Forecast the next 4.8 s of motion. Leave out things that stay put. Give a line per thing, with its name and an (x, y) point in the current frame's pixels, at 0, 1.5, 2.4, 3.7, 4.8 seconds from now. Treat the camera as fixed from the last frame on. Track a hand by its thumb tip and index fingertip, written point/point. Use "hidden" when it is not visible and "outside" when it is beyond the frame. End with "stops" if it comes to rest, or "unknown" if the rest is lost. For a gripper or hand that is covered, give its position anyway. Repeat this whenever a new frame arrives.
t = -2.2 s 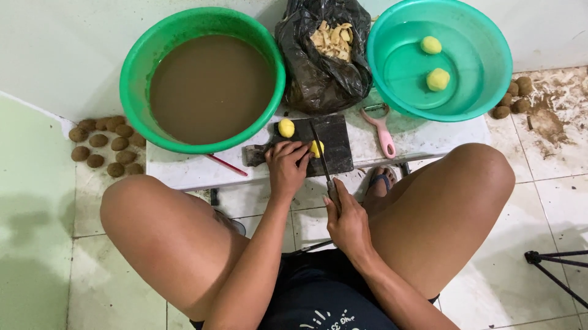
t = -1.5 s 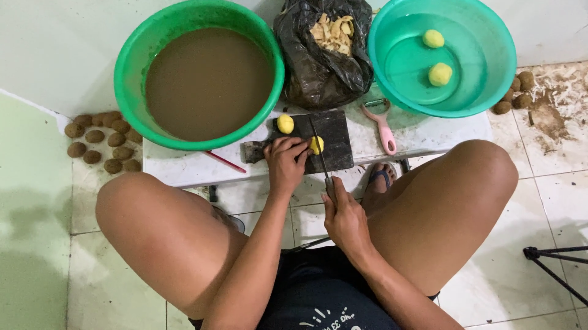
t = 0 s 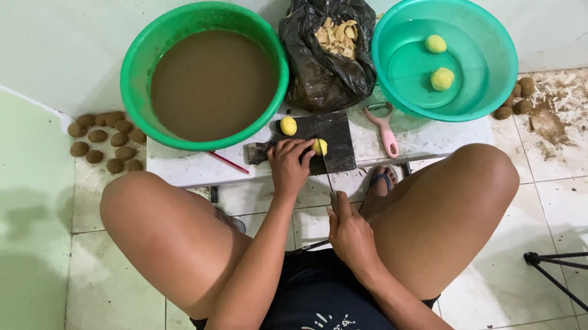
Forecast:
kitchen knife: (329, 181) (343, 168) (341, 175) (341, 175) (339, 170)
peeled potato wedge: hidden (314, 141) hidden (304, 124) (304, 125)
left hand: (314, 151)/(313, 142) (328, 159)/(329, 143) (321, 152)/(323, 141) (312, 138)/(317, 135) (309, 153)/(311, 146)
right hand: (330, 211)/(340, 193) (345, 202)/(350, 186) (346, 205)/(348, 191) (346, 204)/(348, 190) (339, 200)/(345, 182)

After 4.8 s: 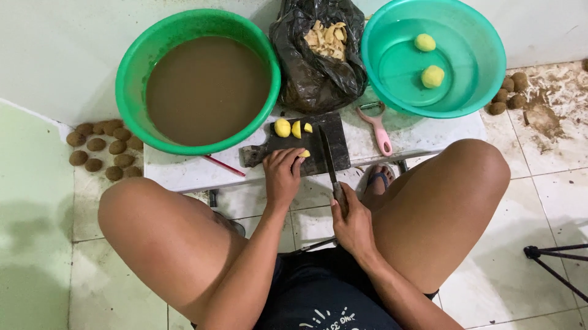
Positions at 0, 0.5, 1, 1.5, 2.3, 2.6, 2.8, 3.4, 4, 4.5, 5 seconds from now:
kitchen knife: (332, 171) (320, 172) (322, 174) (330, 180) (331, 179) (330, 178) (328, 179) stops
right hand: (333, 202)/(339, 184) (322, 200)/(328, 182) (327, 202)/(332, 183) (336, 212)/(341, 194) (336, 211)/(340, 193) (335, 209)/(340, 192) (332, 212)/(338, 192) (332, 211)/(336, 190) (329, 213)/(334, 192) stops

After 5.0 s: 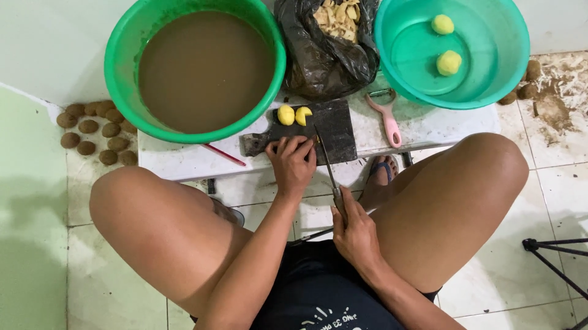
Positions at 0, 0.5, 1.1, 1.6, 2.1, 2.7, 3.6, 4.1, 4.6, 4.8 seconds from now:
kitchen knife: (332, 175) (327, 167) (341, 191) (339, 185) (337, 183) (337, 184) (338, 184) (344, 183) (352, 181) (343, 182)
right hand: (334, 210)/(338, 187) (329, 205)/(334, 183) (349, 230)/(354, 208) (344, 221)/(350, 196) (342, 221)/(348, 196) (342, 221)/(348, 195) (342, 221)/(348, 196) (355, 214)/(357, 200) (362, 214)/(365, 198) (352, 215)/(357, 199)

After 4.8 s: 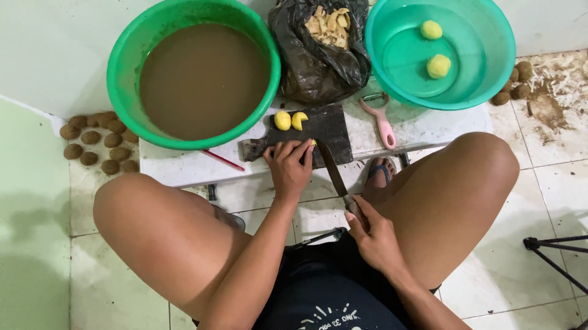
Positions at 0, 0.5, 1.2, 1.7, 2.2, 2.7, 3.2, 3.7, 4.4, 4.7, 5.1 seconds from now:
right hand: (349, 217)/(354, 200) (344, 215)/(349, 197) (347, 208)/(353, 190) (339, 211)/(342, 190) (334, 213)/(339, 190) (332, 211)/(339, 190) (343, 223)/(348, 199) (339, 220)/(343, 196) (332, 213)/(338, 192) (344, 219)/(349, 199) (340, 219)/(346, 195)

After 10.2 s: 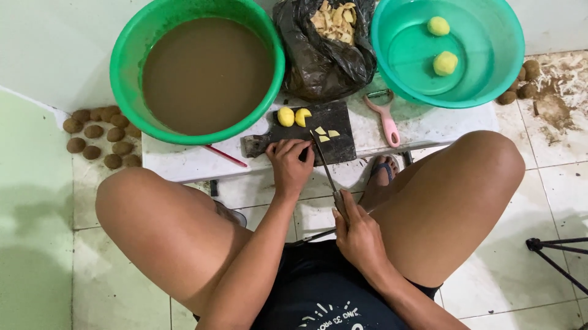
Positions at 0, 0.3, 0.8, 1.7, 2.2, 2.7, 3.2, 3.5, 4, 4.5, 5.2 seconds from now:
kitchen knife: (330, 178) (328, 177) (342, 181) (356, 172) (364, 188) (336, 180) (330, 178) (330, 180) (329, 183) (337, 191) (333, 186)
left hand: (310, 149)/(310, 144) (309, 145)/(311, 142) (311, 147)/(311, 142) (341, 149)/(339, 141) (307, 145)/(304, 130) (310, 148)/(308, 145) stops
right hand: (337, 216)/(343, 190) (332, 210)/(339, 186) (348, 215)/(354, 192) (367, 209)/(368, 184) (368, 216)/(376, 190) (343, 215)/(347, 186) (338, 217)/(342, 187) (338, 217)/(341, 188) (334, 213)/(338, 185) (346, 230)/(350, 203) (340, 223)/(344, 195)

